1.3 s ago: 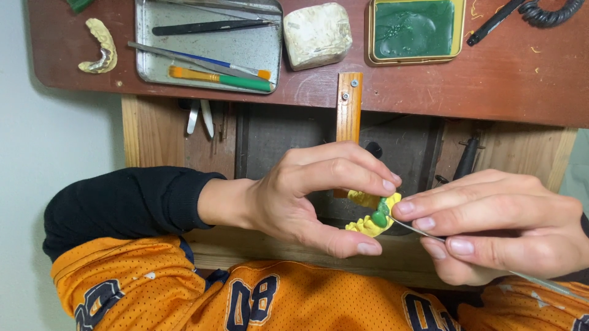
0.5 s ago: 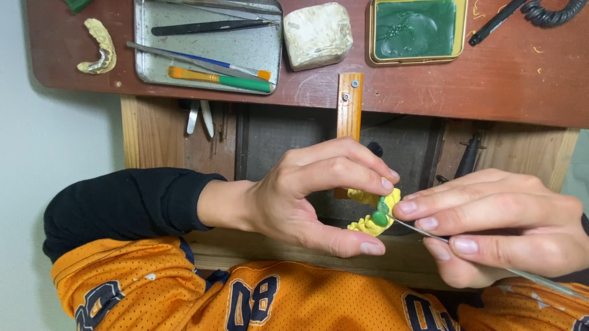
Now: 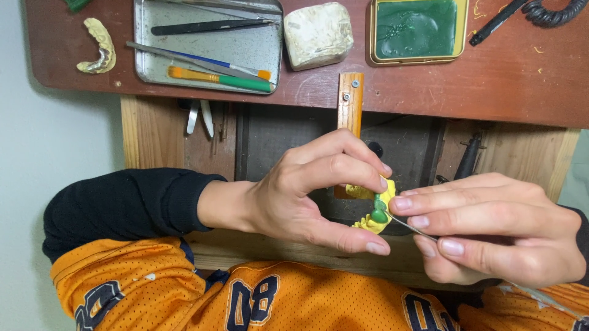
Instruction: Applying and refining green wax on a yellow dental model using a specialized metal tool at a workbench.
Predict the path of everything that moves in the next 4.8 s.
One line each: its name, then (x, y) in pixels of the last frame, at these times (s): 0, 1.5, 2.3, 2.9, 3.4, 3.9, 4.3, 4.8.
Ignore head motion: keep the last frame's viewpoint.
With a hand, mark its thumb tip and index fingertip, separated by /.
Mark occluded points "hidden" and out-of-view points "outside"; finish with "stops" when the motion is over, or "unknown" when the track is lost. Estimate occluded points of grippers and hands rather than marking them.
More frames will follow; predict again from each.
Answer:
metal wax carving tool: (484, 267) (485, 261) (486, 261) (486, 263) (486, 265) (488, 264) (490, 254) (486, 256)
right hand: (417, 234)/(441, 248) (412, 232)/(442, 238) (424, 238)/(447, 242) (413, 232)/(439, 243) (415, 226)/(439, 246) (423, 231)/(448, 245) (424, 229)/(455, 236) (412, 228)/(443, 236)

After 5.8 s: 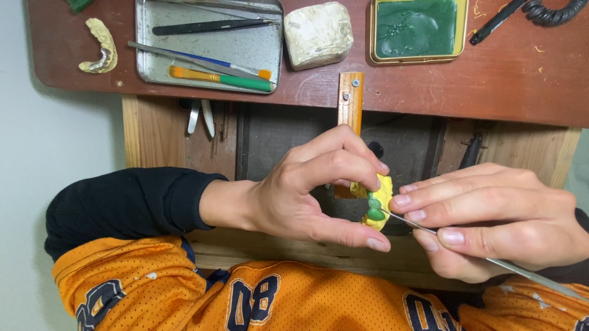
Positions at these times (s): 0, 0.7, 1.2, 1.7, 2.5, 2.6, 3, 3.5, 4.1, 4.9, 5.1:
yellow dental model with green wax: (377, 202) (378, 199) (378, 200) (377, 199) (378, 203) (377, 205) (384, 191) (382, 194) (383, 196) stops
left hand: (379, 252)/(377, 186) (380, 245)/(372, 188) (379, 248)/(375, 186) (379, 246)/(374, 185) (378, 251)/(377, 190) (375, 250)/(378, 191) (367, 213)/(364, 184) (366, 214)/(368, 187) (367, 217)/(368, 191) (367, 221)/(370, 195) (368, 221)/(370, 197)
right hand: (417, 228)/(443, 237) (413, 224)/(441, 239) (430, 232)/(455, 237) (413, 225)/(441, 237) (434, 230)/(457, 239) (440, 233)/(460, 238) (437, 236)/(456, 252) (426, 228)/(453, 239) (416, 224)/(449, 240) (423, 230)/(451, 242) (425, 227)/(452, 241)

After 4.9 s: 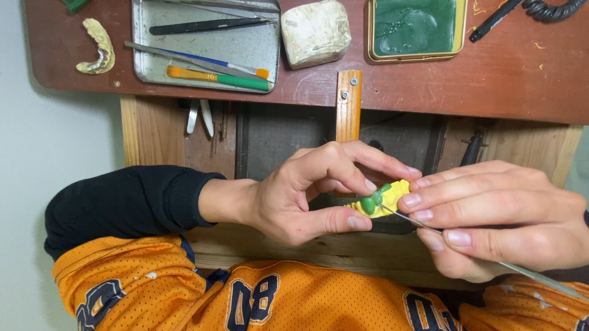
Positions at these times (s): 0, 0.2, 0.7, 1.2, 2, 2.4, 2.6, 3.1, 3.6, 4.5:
metal wax carving tool: (485, 256) (485, 255) (495, 265) (490, 256) stops
left hand: (364, 221)/(367, 195) (365, 220)/(367, 196) (358, 195)/(377, 175) (365, 207)/(380, 179) stops
right hand: (421, 230)/(449, 242) (424, 226)/(450, 240) (440, 251)/(463, 251) (436, 234)/(458, 246) (420, 218)/(437, 227) (431, 227)/(453, 243) (429, 226)/(451, 237) (422, 225)/(438, 224) (434, 231)/(434, 213) (430, 229)/(434, 214)

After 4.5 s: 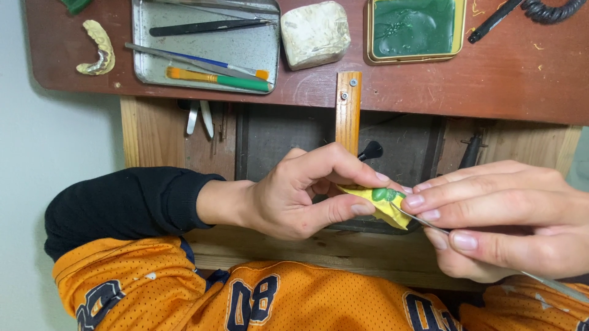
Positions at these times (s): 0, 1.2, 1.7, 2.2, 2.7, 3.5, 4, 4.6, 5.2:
metal wax carving tool: (489, 257) (494, 245) (496, 240) (495, 234) (495, 226) (496, 217) stops
right hand: (430, 229)/(433, 215) (446, 223)/(469, 242) (446, 221)/(474, 227) (438, 218)/(471, 218) (443, 218)/(469, 217) (444, 214)/(472, 210) stops

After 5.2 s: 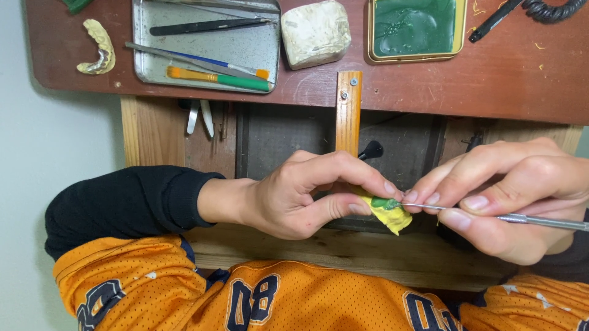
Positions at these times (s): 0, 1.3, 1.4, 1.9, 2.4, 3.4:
metal wax carving tool: (496, 216) (495, 241) stops
right hand: (446, 214)/(473, 212) (444, 230)/(466, 233) (446, 233)/(465, 233) (447, 230)/(470, 235) (442, 232)/(464, 234) (443, 232)/(459, 235)

